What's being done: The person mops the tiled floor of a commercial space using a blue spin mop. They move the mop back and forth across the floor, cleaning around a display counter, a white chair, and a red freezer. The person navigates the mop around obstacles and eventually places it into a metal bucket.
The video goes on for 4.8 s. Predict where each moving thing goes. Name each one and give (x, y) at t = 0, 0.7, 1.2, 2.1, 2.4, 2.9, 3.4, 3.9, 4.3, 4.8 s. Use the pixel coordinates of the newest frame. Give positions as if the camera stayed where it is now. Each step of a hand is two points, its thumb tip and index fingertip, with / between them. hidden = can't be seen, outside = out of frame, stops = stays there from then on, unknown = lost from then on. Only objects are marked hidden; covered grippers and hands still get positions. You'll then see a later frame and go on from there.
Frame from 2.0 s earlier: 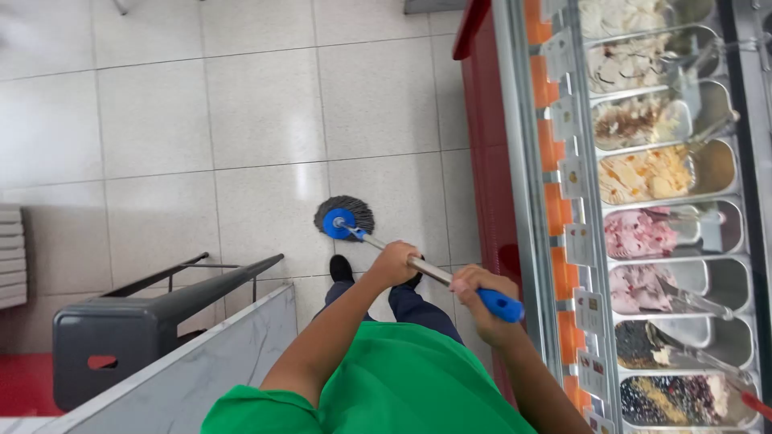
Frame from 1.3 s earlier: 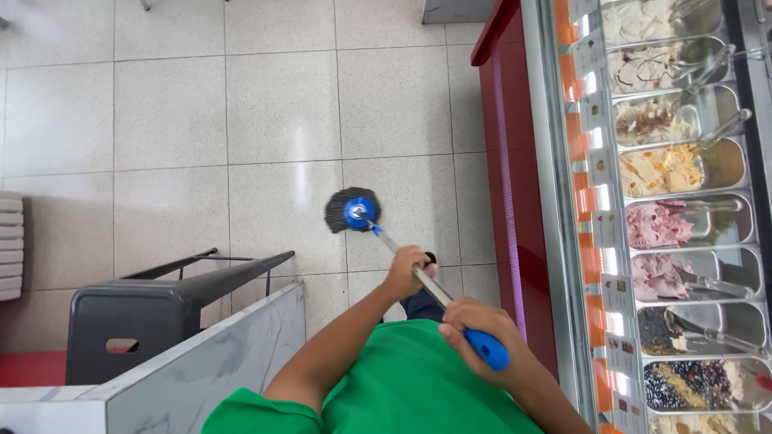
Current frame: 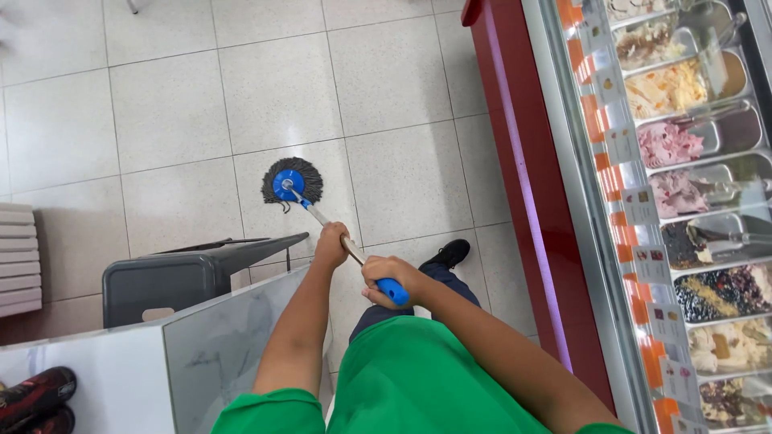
blue spin mop with metal handle: (318, 216) (505, 275) (466, 308) (525, 332) (585, 351) (445, 383) (412, 405) (518, 419) outside outside
left hand: (347, 240)/(347, 240) (518, 300)/(500, 302) (489, 319)/(473, 329) (541, 329)/(523, 335) (583, 354)/(563, 346) (473, 368)/(461, 377) (457, 375)/(444, 384) (540, 431)/(528, 422) outside (460, 422)/outside
right hand: (361, 288)/(382, 289) (495, 383)/(518, 398) (504, 432)/(527, 433) outside outside outside outside outside outside outside

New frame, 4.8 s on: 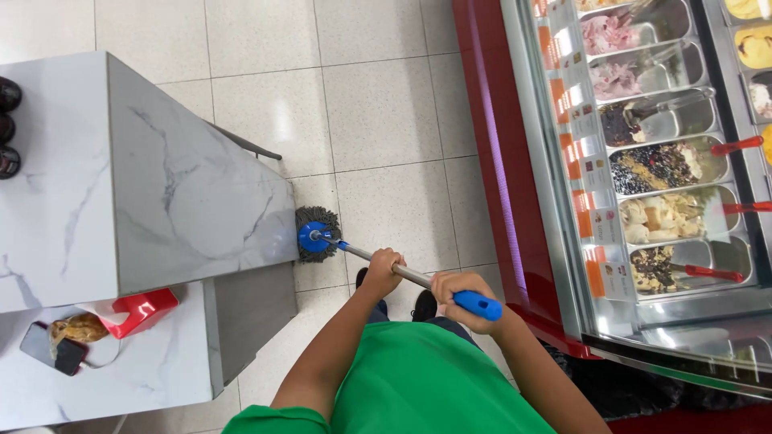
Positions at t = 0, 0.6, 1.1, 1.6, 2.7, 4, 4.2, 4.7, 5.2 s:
blue spin mop with metal handle: (361, 253) (532, 291) (461, 318) (379, 343) (355, 419) outside outside outside outside
left hand: (403, 258)/(394, 270) (532, 314)/(516, 313) (473, 333)/(462, 338) (415, 336)/(406, 346) (394, 414)/(383, 421) outside outside (400, 423)/(390, 433) outside
right hand: (432, 305)/(455, 313) (536, 389)/(555, 401) outside outside outside outside outside outside outside

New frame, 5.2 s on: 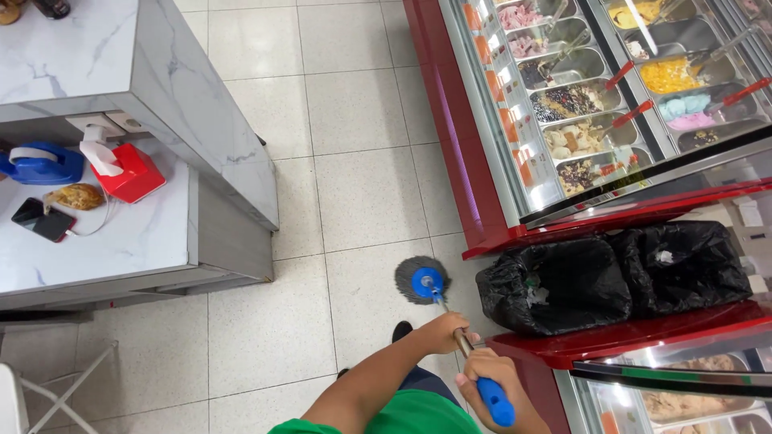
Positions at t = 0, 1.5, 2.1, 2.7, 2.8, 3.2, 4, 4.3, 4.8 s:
blue spin mop with metal handle: (445, 309) (391, 338) (482, 337) (329, 345) (340, 336) (451, 329) (406, 373) (273, 402) (125, 409)
left hand: (479, 338)/(459, 338) (427, 343)/(411, 352) (482, 364)/(470, 369) (355, 353)/(349, 362) (367, 342)/(361, 348) (477, 350)/(465, 351) (431, 398)/(419, 401) (324, 412)/(315, 419) (172, 409)/(184, 404)
right hand: (454, 374)/(475, 393) (427, 425)/outside outside (390, 429)/(414, 430) (409, 407)/(431, 413) (528, 421)/outside outside outside outside

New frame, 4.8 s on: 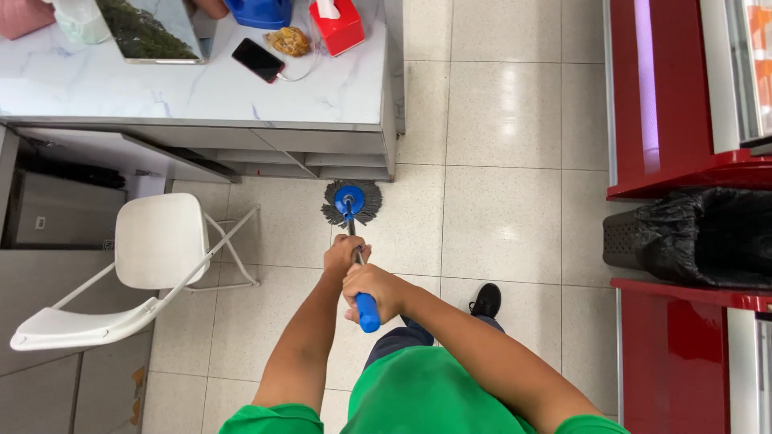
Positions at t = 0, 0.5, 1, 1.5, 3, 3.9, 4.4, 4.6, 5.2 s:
blue spin mop with metal handle: (352, 230) (422, 236) (611, 269) (573, 269) (418, 265) (369, 290) (365, 291) (421, 311) (548, 324)
left hand: (360, 250)/(368, 249) (434, 260)/(425, 263) (601, 299)/(583, 298) (552, 301)/(538, 301) (454, 306)/(438, 306) (379, 309)/(374, 312) (398, 304)/(390, 303) (458, 331)/(449, 332) (535, 339)/(530, 337)
right hand: (341, 315)/(361, 307) (455, 317)/(480, 323) (593, 333)/(616, 353) (512, 323)/(532, 335) (368, 327)/(387, 349) (390, 408)/(401, 390) (420, 367)/(442, 370) (483, 428)/outside outside

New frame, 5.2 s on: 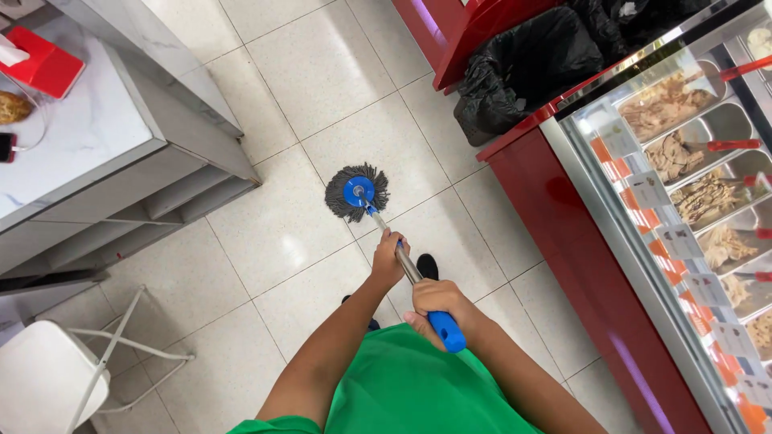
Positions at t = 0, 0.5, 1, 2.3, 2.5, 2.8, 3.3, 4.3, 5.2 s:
blue spin mop with metal handle: (381, 223) (513, 183) (508, 196) (228, 372) (296, 344) (404, 289) (525, 244) outside (378, 381)
left hand: (407, 242)/(405, 243) (520, 214)/(510, 222) (512, 232)/(498, 237) (290, 360)/(284, 361) (359, 334)/(348, 340) (445, 301)/(434, 302) (535, 270)/(525, 270) (314, 428)/outside (431, 341)/(418, 349)
right hand: (402, 313)/(431, 324) (542, 247)/(561, 268) (531, 269)/(547, 279) (298, 433)/(310, 419) (378, 421)/(394, 411) (486, 384)/(510, 389) (562, 325)/(576, 341) outside outside

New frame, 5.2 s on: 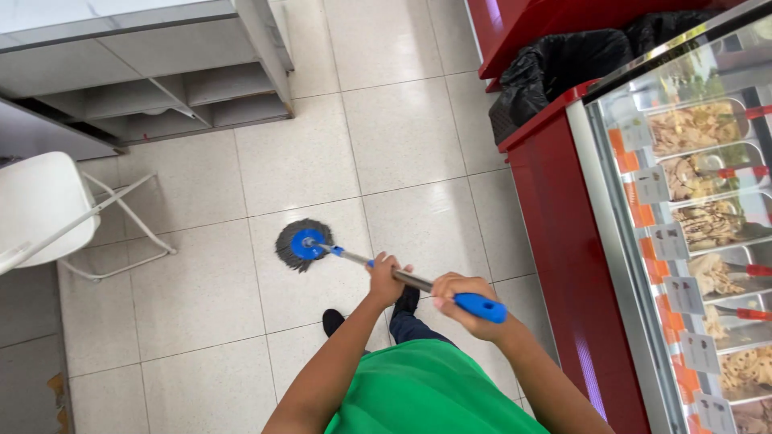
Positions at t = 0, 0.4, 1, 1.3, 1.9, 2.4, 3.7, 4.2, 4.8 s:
blue spin mop with metal handle: (356, 258) (506, 238) (468, 250) (393, 277) (149, 350) outside (0, 416) outside outside
left hand: (411, 267)/(397, 271) (524, 275)/(510, 276) (478, 285)/(456, 290) (420, 302)/(410, 310) (239, 337)/(228, 354) (103, 340)/(101, 355) (125, 395)/(111, 413) (42, 432)/outside (91, 424)/(83, 429)
right hand: (430, 301)/(450, 315) (523, 310)/(537, 330) (423, 338)/(445, 345) (355, 383)/(383, 382) outside outside outside outside outside

